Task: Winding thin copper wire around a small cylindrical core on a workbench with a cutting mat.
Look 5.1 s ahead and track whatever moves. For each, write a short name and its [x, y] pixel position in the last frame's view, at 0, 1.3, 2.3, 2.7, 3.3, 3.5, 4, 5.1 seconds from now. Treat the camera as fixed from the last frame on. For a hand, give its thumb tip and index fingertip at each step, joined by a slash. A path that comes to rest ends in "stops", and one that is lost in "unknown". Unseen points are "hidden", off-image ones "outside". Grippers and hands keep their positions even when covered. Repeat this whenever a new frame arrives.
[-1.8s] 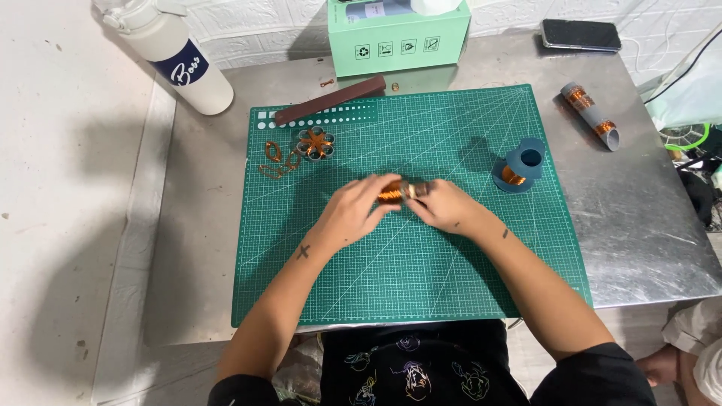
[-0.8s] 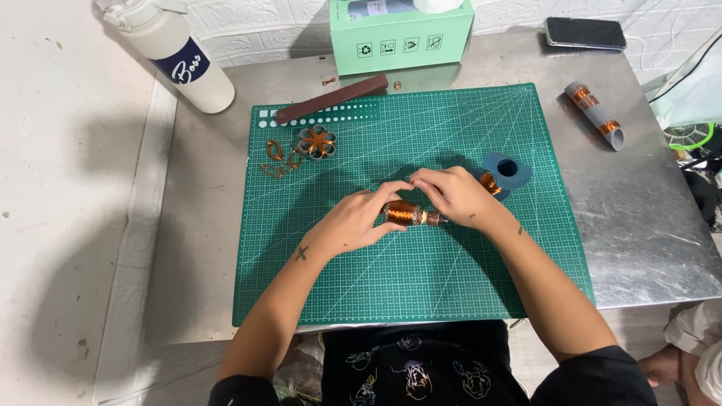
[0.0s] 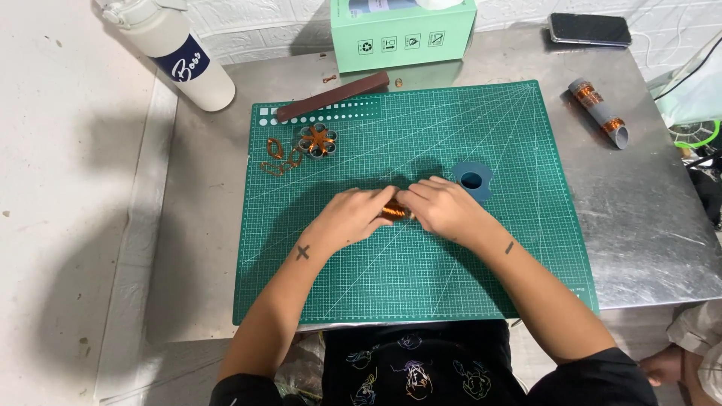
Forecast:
copper-wound cylindrical core: [395, 210] [386, 190] [392, 208] [381, 186] [367, 166] [360, 161] [291, 134] [149, 153]
blue spool of copper wire: [470, 184] [470, 184] [431, 177] [425, 179] [418, 194] [415, 194] [437, 222] [472, 193]
left hand: [388, 223]/[395, 195] [381, 206]/[380, 179] [393, 223]/[405, 192] [386, 204]/[390, 176] [373, 180]/[375, 158] [365, 174]/[366, 154] [303, 141]/[300, 131] [155, 146]/[145, 144]
right hand: [405, 201]/[403, 202] [404, 202]/[408, 207] [415, 198]/[416, 196] [406, 196]/[406, 194] [410, 190]/[407, 177] [404, 203]/[405, 173] [424, 245]/[415, 194] [460, 204]/[451, 154]

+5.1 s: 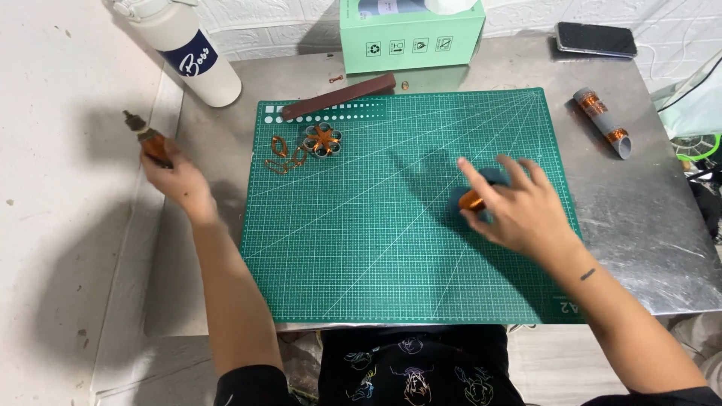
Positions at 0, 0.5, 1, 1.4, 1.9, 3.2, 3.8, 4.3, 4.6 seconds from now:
copper-wound cylindrical core: [155, 147] [139, 150] [148, 138] [285, 135] [384, 175] [432, 226] [403, 205] [402, 196] [397, 196]
blue spool of copper wire: [478, 198] [487, 203] [538, 168] stops
left hand: [161, 140]/[151, 137] [150, 144]/[127, 146] [165, 136]/[151, 131] [301, 144]/[294, 124] [390, 193]/[393, 167] [425, 231]/[424, 214] [400, 209]/[401, 199] [393, 209]/[391, 194] [388, 205]/[389, 193]
right hand: [465, 209]/[458, 159] [467, 215]/[469, 158] [510, 176]/[524, 123] [480, 159]/[500, 125] [413, 195]/[420, 185] [437, 187]/[429, 190] [418, 214]/[415, 215] [413, 220]/[402, 220] [412, 223]/[401, 225]

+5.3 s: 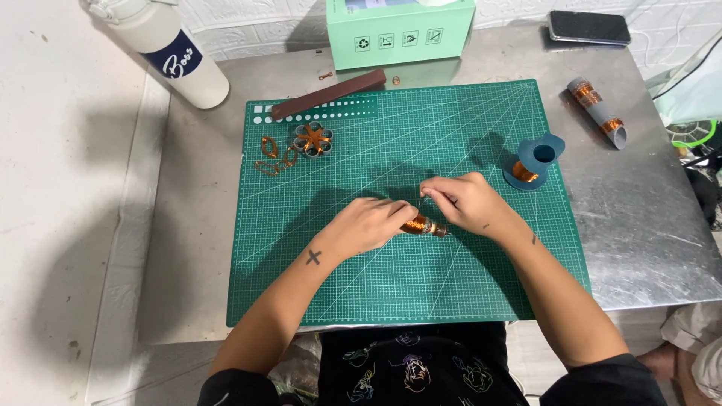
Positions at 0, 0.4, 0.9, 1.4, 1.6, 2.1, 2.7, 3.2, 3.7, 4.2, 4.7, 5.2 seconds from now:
copper-wound cylindrical core: [416, 224] [416, 221] [413, 215] [388, 185] [391, 197] [413, 215] [394, 206] [397, 216] [382, 177] [364, 159] [357, 160] [332, 147]
blue spool of copper wire: [532, 164] [532, 164] [532, 164] [532, 164] [532, 164] [532, 164] [532, 164] [532, 164] [532, 164] [532, 164] [532, 164] [451, 191]
left hand: [404, 228]/[406, 218] [405, 225]/[406, 217] [403, 223]/[403, 212] [385, 205]/[378, 183] [382, 212]/[382, 193] [410, 228]/[416, 198] [391, 218]/[398, 193] [401, 236]/[412, 203] [390, 193]/[383, 166] [372, 169]/[368, 152] [368, 172]/[356, 150] [345, 158]/[332, 138]
right hand: [429, 188]/[415, 193] [432, 181]/[421, 184] [423, 199]/[417, 204] [408, 217]/[400, 217] [404, 219]/[399, 221] [426, 213]/[420, 200] [411, 207]/[411, 211] [417, 211]/[424, 212] [407, 210]/[404, 209] [420, 211]/[409, 208] [398, 224]/[385, 206] [432, 204]/[438, 168]

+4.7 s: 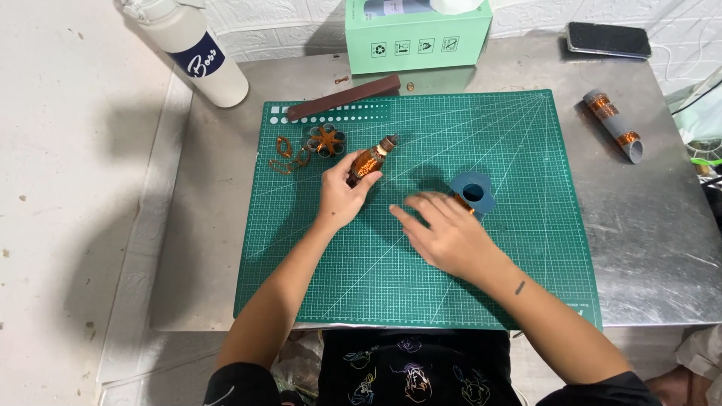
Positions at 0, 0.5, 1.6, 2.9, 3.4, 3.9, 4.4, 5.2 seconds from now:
copper-wound cylindrical core: [369, 162] [345, 149] [197, 125] [388, 184] [408, 209] [408, 203] [391, 193] [384, 188]
blue spool of copper wire: [470, 196] [459, 196] [525, 180] [528, 186] stops
left hand: [379, 175]/[368, 153] [357, 160]/[345, 141] [214, 127]/[200, 126] [388, 197]/[386, 172] [405, 225]/[411, 186] [408, 221]/[415, 188] [389, 211]/[391, 181] [381, 203]/[376, 180]
right hand: [406, 227]/[394, 209] [441, 210]/[448, 174] [508, 193]/[512, 134] [407, 204]/[402, 202] [420, 194]/[412, 195] [415, 206]/[405, 207] [409, 215]/[405, 217] [403, 220]/[387, 218]

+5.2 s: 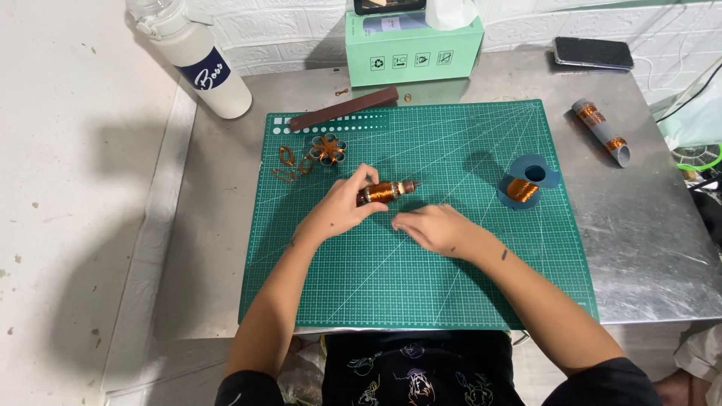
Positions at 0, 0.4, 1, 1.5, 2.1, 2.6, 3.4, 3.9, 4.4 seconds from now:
copper-wound cylindrical core: [385, 193] [402, 224] [395, 204] [391, 209] [400, 218] [389, 196] [402, 224] [382, 183] [375, 172]
left hand: [383, 207]/[377, 185] [398, 241]/[398, 218] [395, 221]/[395, 195] [387, 223]/[386, 202] [399, 236]/[404, 200] [382, 209]/[383, 186] [405, 243]/[416, 204] [388, 200]/[388, 176] [380, 184]/[373, 165]
right hand: [403, 224]/[387, 223] [413, 210]/[403, 211] [408, 217]/[419, 230] [411, 215]/[403, 217] [411, 215]/[405, 212] [406, 213]/[404, 216] [416, 204]/[421, 203] [408, 203]/[405, 198] [412, 202]/[402, 183]

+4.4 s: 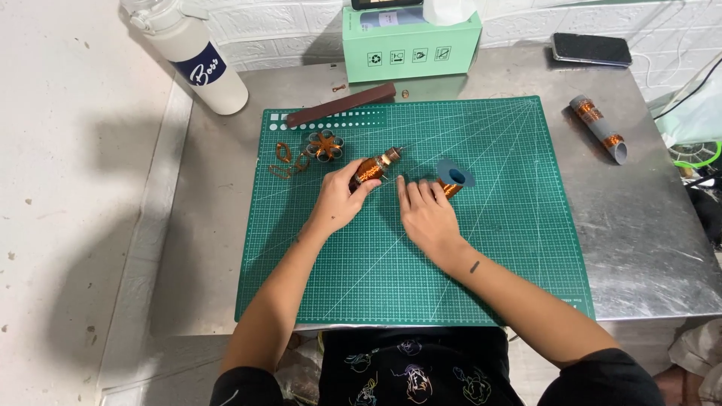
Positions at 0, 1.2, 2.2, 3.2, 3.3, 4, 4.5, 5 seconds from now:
copper-wound cylindrical core: [372, 169] [334, 146] [193, 134] [348, 158] [365, 166] [393, 209] [393, 206] [408, 223]
blue spool of copper wire: [452, 180] [413, 200] [500, 195] [524, 180] stops
left hand: [378, 181]/[370, 162] [343, 158]/[335, 144] [212, 132]/[199, 133] [360, 170]/[357, 153] [374, 181]/[371, 162] [396, 224]/[394, 202] [380, 217]/[386, 194] [391, 233]/[397, 218]
right hand: [409, 199]/[400, 180] [407, 206]/[398, 170] [488, 201]/[503, 139] [387, 210]/[396, 150] [385, 209]/[391, 156] [412, 203]/[405, 207] [408, 212]/[407, 221] [420, 194]/[418, 199]

